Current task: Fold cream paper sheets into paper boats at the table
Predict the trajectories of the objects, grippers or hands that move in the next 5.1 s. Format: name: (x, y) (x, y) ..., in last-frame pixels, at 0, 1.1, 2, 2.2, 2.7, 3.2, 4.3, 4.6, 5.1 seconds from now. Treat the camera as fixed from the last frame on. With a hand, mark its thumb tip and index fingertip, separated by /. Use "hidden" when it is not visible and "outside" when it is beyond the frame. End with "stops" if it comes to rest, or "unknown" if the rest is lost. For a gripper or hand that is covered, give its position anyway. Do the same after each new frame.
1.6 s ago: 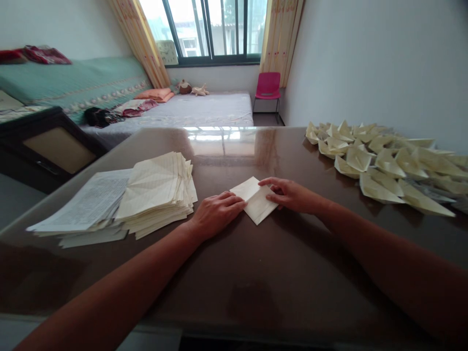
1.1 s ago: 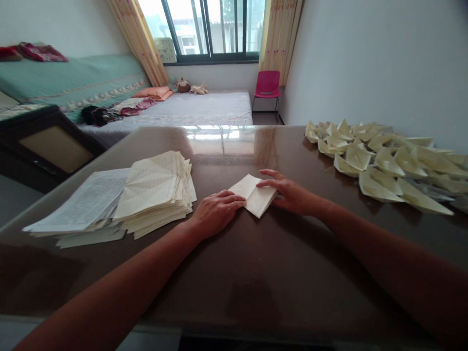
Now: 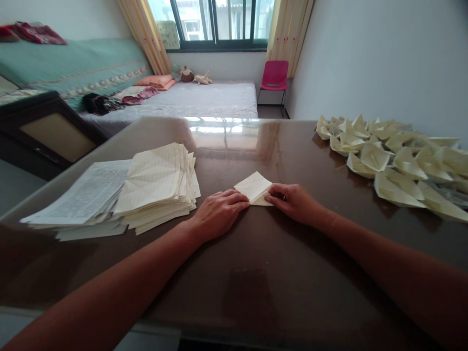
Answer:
left hand: (242, 209)/(252, 207) (245, 210)/(253, 204) (245, 212)/(256, 203) (246, 213)/(258, 203) (245, 212)/(259, 201) (243, 211)/(258, 201) (246, 209)/(255, 199) (245, 204)/(252, 196) (241, 201)/(249, 191)
right hand: (267, 198)/(271, 203) (266, 194)/(270, 198) (265, 195)/(271, 198) (265, 195)/(267, 190) (266, 208)/(259, 201) (284, 214)/(276, 207) (272, 207)/(267, 201) (273, 200)/(269, 198) (267, 199)/(266, 199)

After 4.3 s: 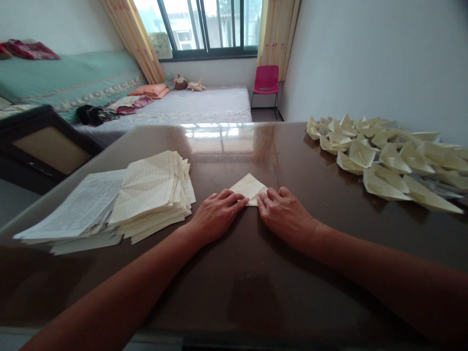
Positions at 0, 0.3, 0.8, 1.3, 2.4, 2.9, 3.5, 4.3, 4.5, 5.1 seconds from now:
folded cream paper sheet: (249, 191) (249, 192) (246, 191) (246, 202) (252, 204) (252, 203) (251, 203) (251, 203) (251, 202) (246, 203)
left hand: (240, 212)/(249, 202) (239, 208)/(245, 199) (235, 205)/(242, 195) (246, 223)/(248, 221) (245, 211)/(239, 215) (244, 210)/(239, 213) (244, 207)/(238, 210) (243, 205)/(239, 205) (245, 218)/(250, 212) (241, 233)/(251, 221)
right hand: (265, 208)/(260, 203) (266, 202)/(263, 200) (260, 201)/(260, 201) (268, 197)/(261, 201) (266, 214)/(260, 216) (268, 226)/(255, 220) (262, 223)/(253, 219) stops

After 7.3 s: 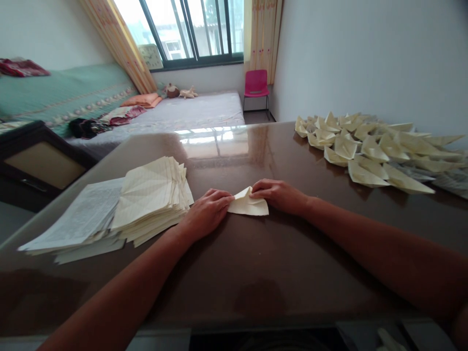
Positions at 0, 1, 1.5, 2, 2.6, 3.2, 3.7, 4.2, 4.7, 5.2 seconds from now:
left hand: (229, 206)/(237, 201) (239, 215)/(241, 207) (241, 210)/(239, 210) (239, 211)/(237, 216) (235, 204)/(233, 207) (248, 218)/(256, 209) (250, 221)/(255, 209) (246, 216)/(248, 206) (244, 215)/(246, 207) (243, 214)/(243, 207)
right hand: (257, 199)/(249, 201) (259, 216)/(246, 198) (250, 217)/(246, 199) (259, 205)/(254, 208) (257, 197)/(261, 198) (256, 196)/(262, 197) (257, 196)/(261, 197) (257, 196)/(262, 196) (251, 211)/(248, 207) (265, 213)/(262, 211)

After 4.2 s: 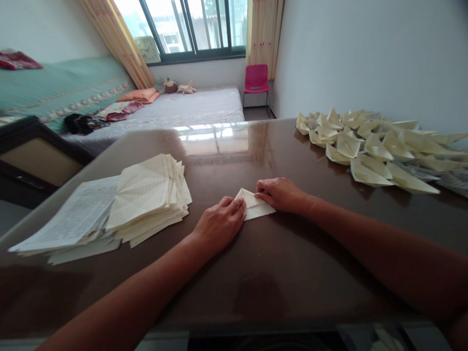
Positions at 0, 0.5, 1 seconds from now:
right hand: (256, 195)/(262, 195) (250, 211)/(248, 206) (265, 213)/(261, 211)

